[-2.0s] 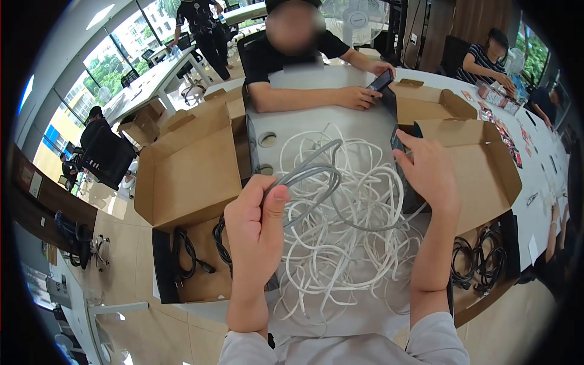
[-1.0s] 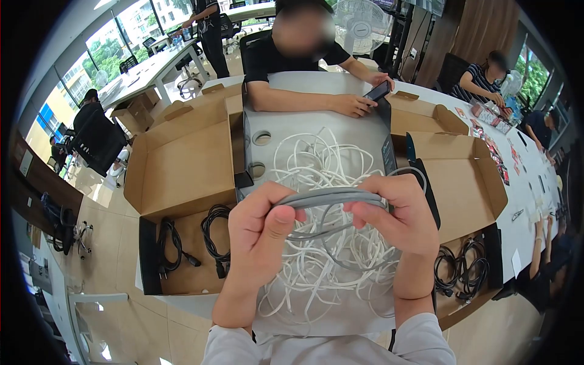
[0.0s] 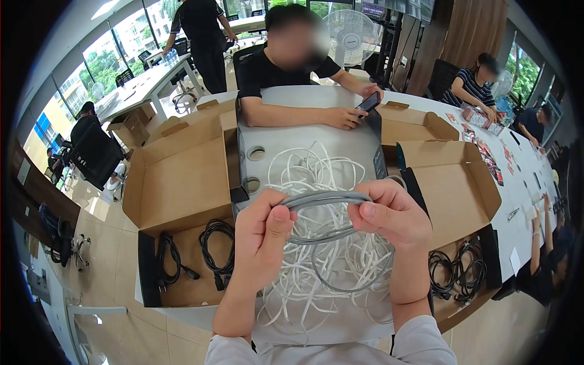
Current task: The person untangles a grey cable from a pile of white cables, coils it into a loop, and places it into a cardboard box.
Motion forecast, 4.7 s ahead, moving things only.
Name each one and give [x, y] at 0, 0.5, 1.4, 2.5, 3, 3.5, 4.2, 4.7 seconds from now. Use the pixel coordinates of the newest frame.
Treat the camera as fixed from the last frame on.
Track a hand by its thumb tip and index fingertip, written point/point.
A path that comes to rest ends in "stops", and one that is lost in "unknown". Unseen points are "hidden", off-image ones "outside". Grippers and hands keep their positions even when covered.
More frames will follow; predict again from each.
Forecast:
grey network cable: [325, 215] [332, 192] [325, 208] [237, 173] [285, 185] [313, 203] [303, 223] [308, 234]
left hand: [281, 205]/[290, 218] [277, 192]/[291, 171] [273, 180]/[304, 182] [184, 185]/[195, 190] [227, 180]/[237, 194] [258, 183]/[266, 197] [279, 192]/[288, 208] [291, 187]/[283, 177]
right hand: [365, 208]/[358, 225] [382, 178]/[374, 195] [355, 250]/[361, 242] [318, 258]/[312, 219] [359, 170]/[336, 155] [353, 197]/[331, 193] [337, 281]/[329, 277] [335, 281]/[350, 272]

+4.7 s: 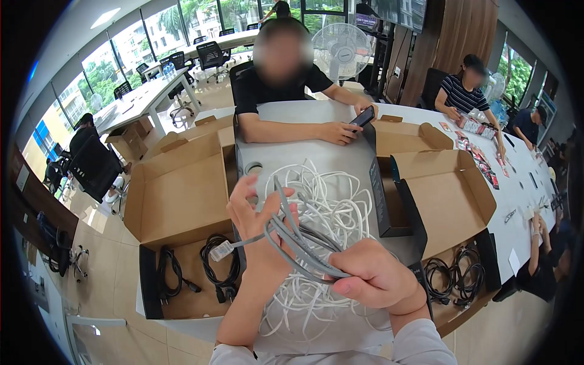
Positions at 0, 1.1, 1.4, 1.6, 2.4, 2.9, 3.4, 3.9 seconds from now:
grey network cable: [306, 246] [300, 258] [299, 249] [299, 251] [297, 253] [297, 252] [313, 233] [275, 195]
left hand: [289, 203]/[281, 195] [285, 212]/[299, 203] [281, 208]/[298, 202] [278, 215]/[295, 211] [278, 216]/[296, 214] [282, 219]/[295, 225] [290, 228]/[304, 227] [238, 206]/[245, 236]
right hand: [332, 288]/[346, 280] [333, 296]/[345, 281] [334, 285]/[341, 273] [333, 285]/[339, 275] [329, 288]/[335, 274] [333, 281]/[337, 273] [363, 220]/[349, 246] [348, 199]/[361, 179]

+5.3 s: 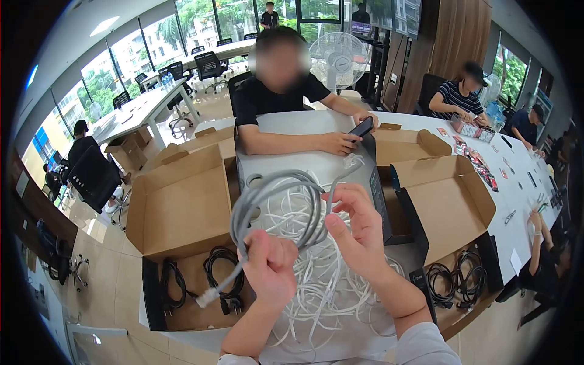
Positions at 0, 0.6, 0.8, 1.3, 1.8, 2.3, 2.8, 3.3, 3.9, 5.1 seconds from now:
grey network cable: [278, 212] [287, 215] [285, 213] [295, 215] [298, 218] [307, 218] [300, 218] [318, 226] [318, 227] [326, 242]
left hand: [252, 231]/[264, 260] [278, 235]/[272, 265] [276, 229]/[268, 259] [269, 214]/[268, 241] [268, 210]/[268, 237] [284, 223]/[284, 252] [284, 223]/[282, 251] [314, 237]/[302, 262] [306, 227]/[297, 252] [323, 235]/[331, 243]
right hand: [327, 219]/[330, 199] [334, 207]/[320, 192] [326, 210]/[313, 195] [325, 217]/[315, 201] [315, 238]/[326, 230] [336, 207]/[335, 213] [331, 204]/[376, 167] [332, 205]/[341, 177] [324, 226]/[324, 183] [346, 216]/[346, 219]

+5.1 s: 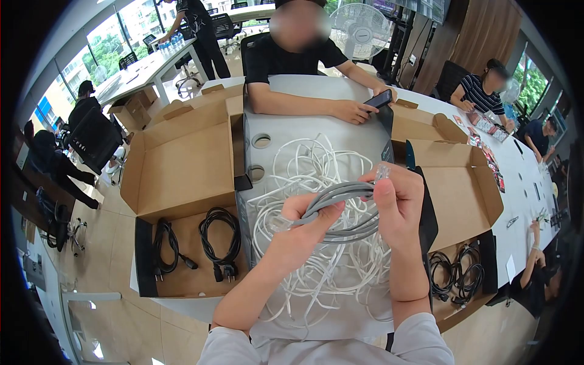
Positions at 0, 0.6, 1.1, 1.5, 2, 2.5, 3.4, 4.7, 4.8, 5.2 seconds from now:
grey network cable: [341, 212] [349, 209] [341, 198] [347, 194] [343, 201] [343, 215] [350, 203] [340, 207] [341, 206] [350, 199]
left hand: [338, 203]/[345, 213] [341, 208]/[342, 216] [331, 206]/[331, 197] [278, 179]/[305, 172] [252, 176]/[289, 196] [297, 170]/[324, 200] [355, 241]/[353, 235] [325, 203]/[308, 204] [319, 198]/[304, 202] [340, 201]/[318, 159]
right hand: [369, 183]/[365, 188] [394, 157]/[377, 190] [388, 157]/[366, 160] [410, 154]/[372, 175] [407, 166]/[368, 189] [407, 194]/[370, 225] [396, 150]/[364, 175] [370, 164]/[371, 180] [369, 166]/[368, 180] [380, 161]/[382, 177]

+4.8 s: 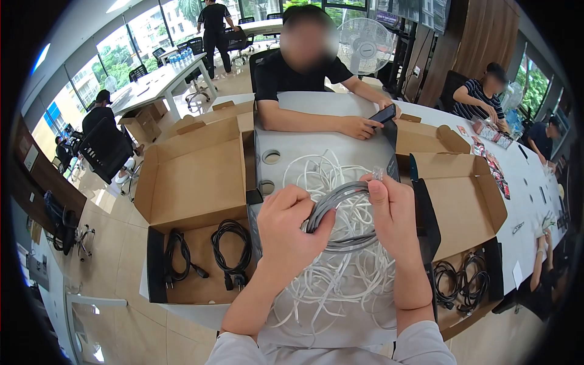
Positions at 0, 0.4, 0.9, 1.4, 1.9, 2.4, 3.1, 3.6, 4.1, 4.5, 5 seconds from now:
grey network cable: [345, 216] [353, 210] [348, 209] [345, 214] [344, 216] [342, 219] [344, 220] [348, 220] [356, 223] stops
left hand: [326, 210]/[311, 213] [344, 212]/[324, 174] [338, 205]/[334, 182] [336, 216]/[318, 176] [308, 197]/[332, 188] [291, 191]/[333, 190] [294, 196]/[337, 192] [305, 202]/[333, 193] [319, 218]/[342, 200] [325, 227]/[345, 206] [338, 231]/[347, 206]
right hand: [370, 179]/[370, 193] [379, 175]/[383, 190] [374, 170]/[378, 188] [367, 177]/[362, 186] [369, 181]/[357, 194] [380, 178]/[356, 198] [385, 173]/[359, 194] [373, 185]/[357, 191] [389, 177]/[368, 202] [386, 174]/[369, 177] [374, 180]/[362, 182]

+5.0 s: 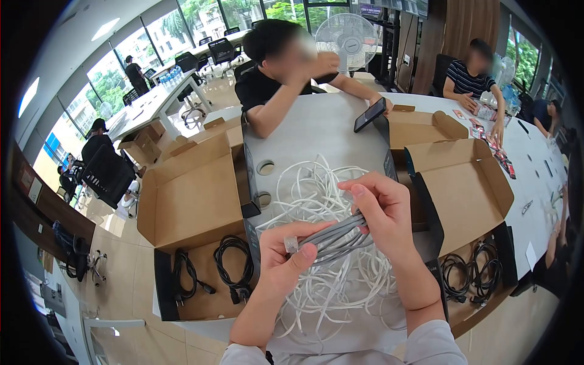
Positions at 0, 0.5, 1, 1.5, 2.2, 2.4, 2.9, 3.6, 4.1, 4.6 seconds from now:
grey network cable: [336, 238] [343, 240] [347, 239] [356, 239] [345, 238] [345, 238] [336, 235] [352, 221] [348, 198] [433, 136]
left hand: [314, 249]/[329, 218] [319, 251]/[329, 227] [323, 243]/[322, 226] [329, 247]/[331, 222] [335, 241]/[320, 200] [334, 240]/[318, 197] [333, 240]/[324, 199] [335, 228]/[331, 200] [272, 258]/[265, 219] [288, 284]/[299, 265]
right hand: [355, 188]/[342, 191] [364, 189]/[338, 219] [366, 188]/[347, 202] [367, 186]/[352, 202] [357, 196]/[351, 195] [357, 198]/[350, 193] [348, 201]/[338, 202] [393, 167]/[377, 179] [394, 152]/[371, 155] [481, 125]/[482, 143]

